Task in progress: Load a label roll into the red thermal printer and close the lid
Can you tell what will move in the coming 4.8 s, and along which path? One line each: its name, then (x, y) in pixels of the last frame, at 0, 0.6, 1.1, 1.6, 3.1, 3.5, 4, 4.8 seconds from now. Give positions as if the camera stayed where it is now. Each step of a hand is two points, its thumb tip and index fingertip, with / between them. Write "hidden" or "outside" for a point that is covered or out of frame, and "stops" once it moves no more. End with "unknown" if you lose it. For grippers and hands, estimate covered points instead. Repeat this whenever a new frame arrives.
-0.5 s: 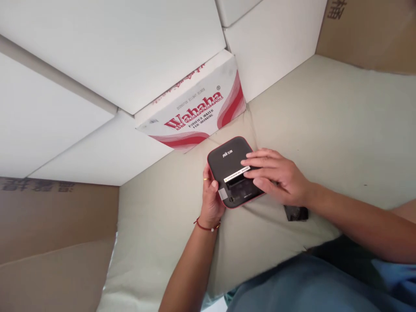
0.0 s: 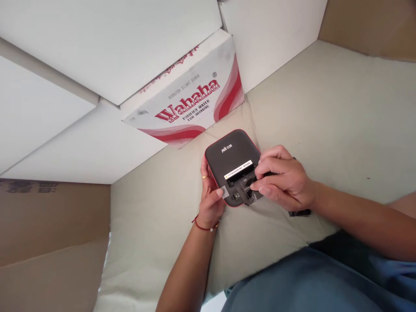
black label roll with white core: (246, 188) (246, 188) (237, 166) (234, 167) (311, 156) stops
black label roll with white core: (299, 211) (299, 211) (299, 211) (299, 211) (311, 172) (235, 164) (234, 173) (246, 185)
left hand: (224, 190)/(209, 154) (219, 188)/(202, 155) (208, 174)/(205, 174) (217, 185)/(212, 190) (215, 172)/(206, 176) (218, 212)/(216, 188) (248, 207)/(253, 197) (252, 199)/(262, 192)
right hand: (260, 191)/(255, 193) (247, 153)/(252, 166) (242, 152)/(240, 158) (234, 158)/(232, 160) (308, 156)/(292, 143) (239, 156)/(233, 156) (231, 163)/(227, 162) (252, 167)/(240, 163)

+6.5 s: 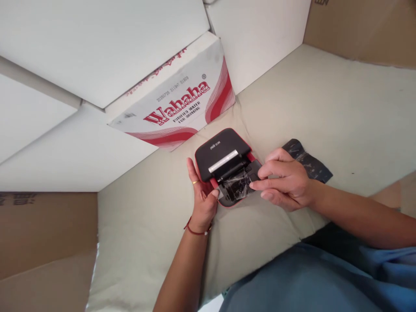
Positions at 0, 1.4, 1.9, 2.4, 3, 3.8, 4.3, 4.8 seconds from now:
black label roll with white core: (298, 154) (298, 154) (296, 155) (265, 158) (226, 162) (237, 185) (233, 178) (233, 178)
black label roll with white core: (235, 184) hidden (282, 198) stops
left hand: (218, 190)/(188, 158) (204, 180)/(199, 181) (209, 186)/(207, 187) (207, 181)/(206, 182) (239, 201)/(245, 188) (247, 209)/(262, 204) (196, 182)/(187, 166) (211, 185)/(186, 149)

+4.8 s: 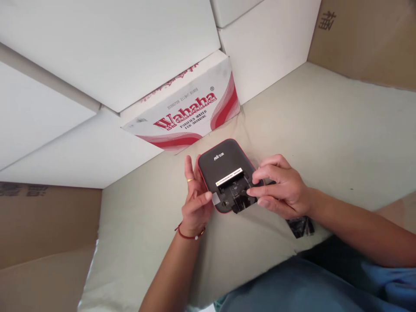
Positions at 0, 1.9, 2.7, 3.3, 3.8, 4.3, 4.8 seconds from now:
red and black thermal printer: (227, 175) (211, 187) (211, 187) (211, 187) (211, 187) (217, 180) (225, 177)
black label roll with white core: (239, 194) (302, 168) (304, 181) stops
black label roll with white core: (300, 225) (300, 225) (258, 179) (223, 171) (226, 177) (232, 185) (234, 192)
left hand: (211, 190)/(191, 154) (212, 180)/(206, 179) unknown
right hand: (258, 203)/(249, 197) (302, 168)/(306, 158) (268, 184)/(255, 173) (227, 159)/(224, 152) (218, 129)/(210, 114) (241, 162)/(229, 158) (250, 174)/(239, 175)

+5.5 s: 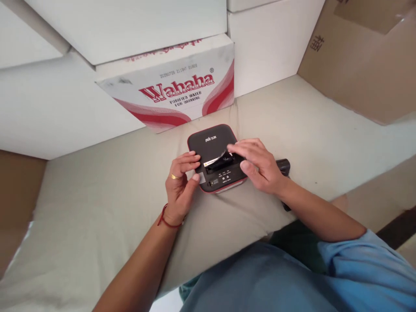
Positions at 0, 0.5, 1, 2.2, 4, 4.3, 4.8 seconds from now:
black label roll with white core: (283, 168) (283, 168) (283, 168) (283, 168) (275, 169) (215, 155) (214, 156)
black label roll with white core: (220, 162) (220, 162) (220, 162) (216, 159) (256, 184) stops
left hand: (198, 175)/(200, 165) (202, 176)/(180, 142) (191, 171)/(182, 146) (183, 157)/(186, 164) (186, 170)/(186, 170) (188, 180)/(187, 171) (218, 189)/(226, 176)
right hand: (240, 165)/(226, 155) (244, 183)/(233, 181) (239, 176)/(231, 177) (222, 148)/(217, 155) (268, 154)/(262, 143) (221, 151)/(219, 150) (218, 147)/(215, 151)

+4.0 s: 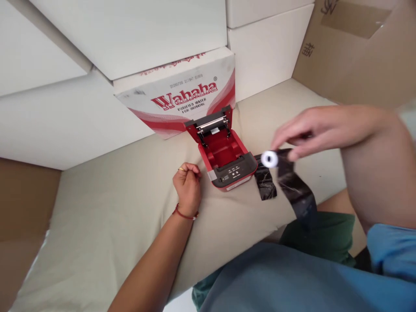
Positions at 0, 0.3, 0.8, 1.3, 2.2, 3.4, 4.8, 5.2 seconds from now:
red and black thermal printer: (225, 159) (225, 159) (225, 159) (226, 150) (230, 152) (226, 155) stops
black label roll with white core: (281, 163) (223, 154) (222, 156) (225, 151) (229, 157) (237, 169) (223, 159) (276, 142)
left hand: (195, 171)/(196, 171) (201, 178)/(200, 170) (229, 185)/(237, 172) (238, 192)/(249, 176) (239, 191)/(253, 175) (212, 168)/(193, 136) (192, 155)/(201, 154) (202, 171)/(198, 171)
right hand: (274, 149)/(267, 141) (229, 150)/(226, 150) (225, 147)/(222, 152) (222, 102)/(213, 103) (229, 124)/(221, 135) (247, 168)/(234, 165) (220, 150)/(219, 152) (277, 139)/(273, 140)

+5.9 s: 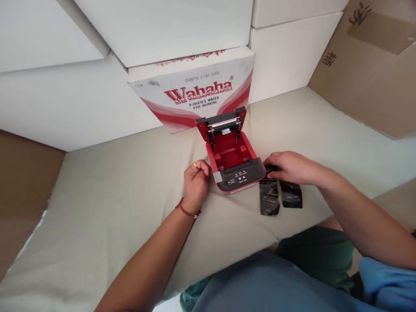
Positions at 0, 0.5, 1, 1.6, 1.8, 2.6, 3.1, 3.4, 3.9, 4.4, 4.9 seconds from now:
black label roll with white core: (270, 175) (237, 156) (225, 156) (231, 159) (239, 173) (243, 171) (243, 171) (243, 171) (232, 162) (293, 146) (289, 167)
left hand: (209, 173)/(205, 175) (213, 163)/(198, 179) (236, 191)/(243, 186) (243, 197)/(252, 193) (241, 196)/(252, 193) (216, 173)/(199, 137) (219, 171)/(203, 140) (210, 166)/(205, 144) (198, 162)/(199, 162) (210, 172)/(207, 175) (207, 165)/(202, 164)
right hand: (270, 173)/(263, 169) (240, 152)/(230, 147) (231, 151)/(225, 149) (233, 116)/(224, 120) (246, 144)/(234, 146) (264, 173)/(246, 171) (265, 178)/(251, 182) (258, 153)/(250, 169) (231, 156)/(227, 159) (239, 163)/(235, 149) (283, 159)/(274, 152)

